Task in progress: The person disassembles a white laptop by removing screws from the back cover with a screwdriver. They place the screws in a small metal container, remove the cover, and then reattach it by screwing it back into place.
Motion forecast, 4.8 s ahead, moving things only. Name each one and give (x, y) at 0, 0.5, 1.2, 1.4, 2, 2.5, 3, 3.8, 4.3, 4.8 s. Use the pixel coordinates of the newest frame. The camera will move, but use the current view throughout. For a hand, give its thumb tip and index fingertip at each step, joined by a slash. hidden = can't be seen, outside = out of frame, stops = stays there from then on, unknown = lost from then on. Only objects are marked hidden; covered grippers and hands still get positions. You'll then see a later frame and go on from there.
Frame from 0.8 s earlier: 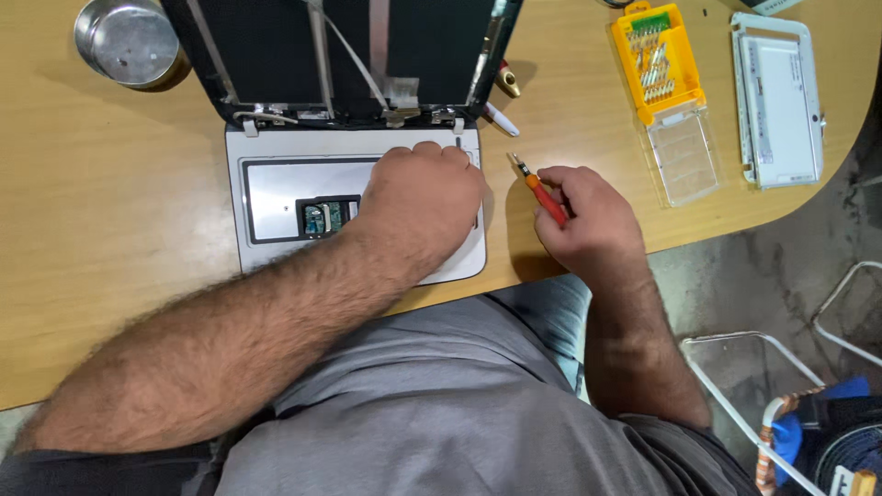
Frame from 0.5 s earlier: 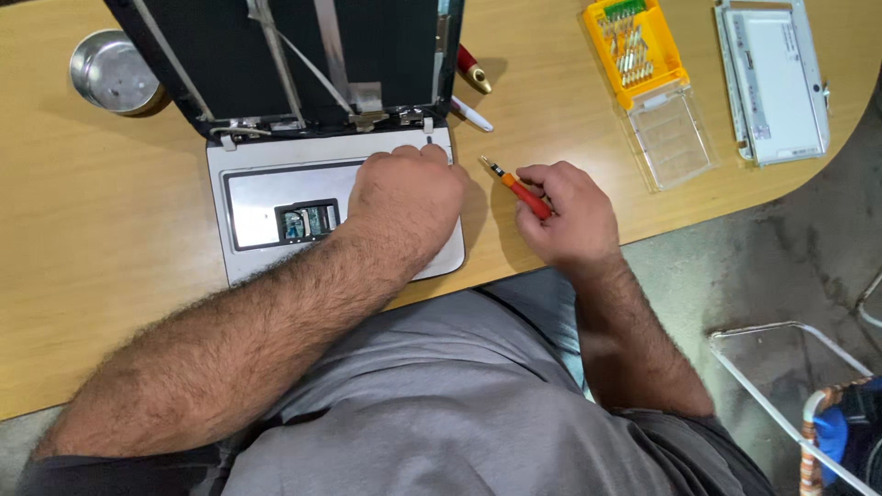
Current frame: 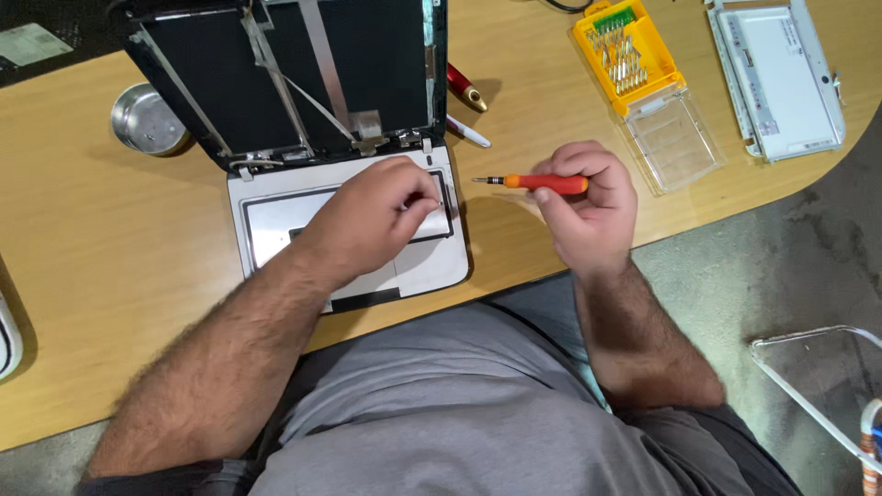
red and orange screwdriver: (539, 183) (464, 157) (449, 173) (450, 174) (464, 178) (455, 184) (452, 184) (444, 180) (440, 180) (434, 176)
tiny metal screw: (441, 205) (407, 196) (410, 197) (412, 196) (426, 191) (425, 193) (424, 194) (416, 190) stops
left hand: (426, 204)/(426, 208) (397, 190)/(399, 197) (405, 192)/(407, 201) (406, 193)/(409, 198) (419, 273)/(428, 227) (422, 274)/(426, 226) (423, 276)/(423, 235) (423, 277)/(425, 235) (421, 277)/(421, 240) (423, 275)/(418, 243)
right hand: (535, 187)/(557, 172) (480, 167)/(511, 108) (450, 191)/(470, 147) (454, 193)/(471, 152) (464, 183)/(470, 155) (458, 189)/(459, 158) (454, 187)/(457, 163) (450, 190)/(457, 171) (435, 187)/(447, 169) (445, 181)/(453, 171)

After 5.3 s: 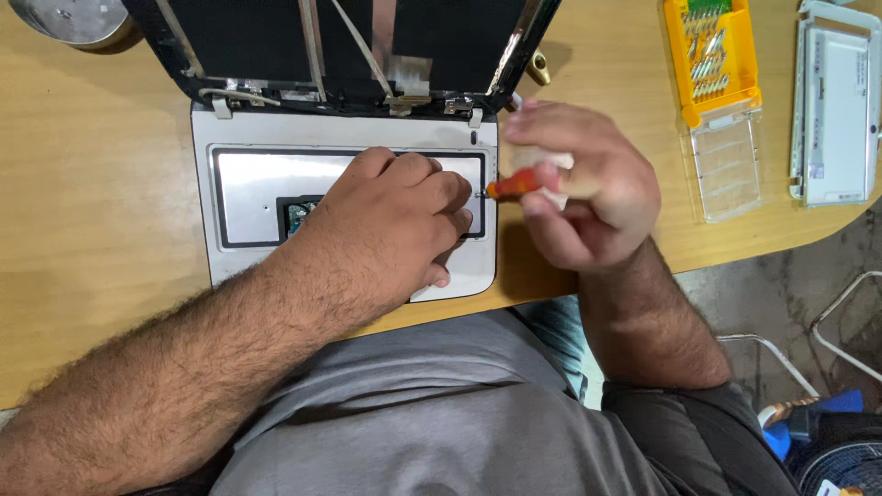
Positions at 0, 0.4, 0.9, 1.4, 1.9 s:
right hand: (515, 194)/(540, 173) (501, 199)/(539, 193) (509, 202)/(530, 194) (497, 192)/(557, 194) (502, 204)/(533, 200)

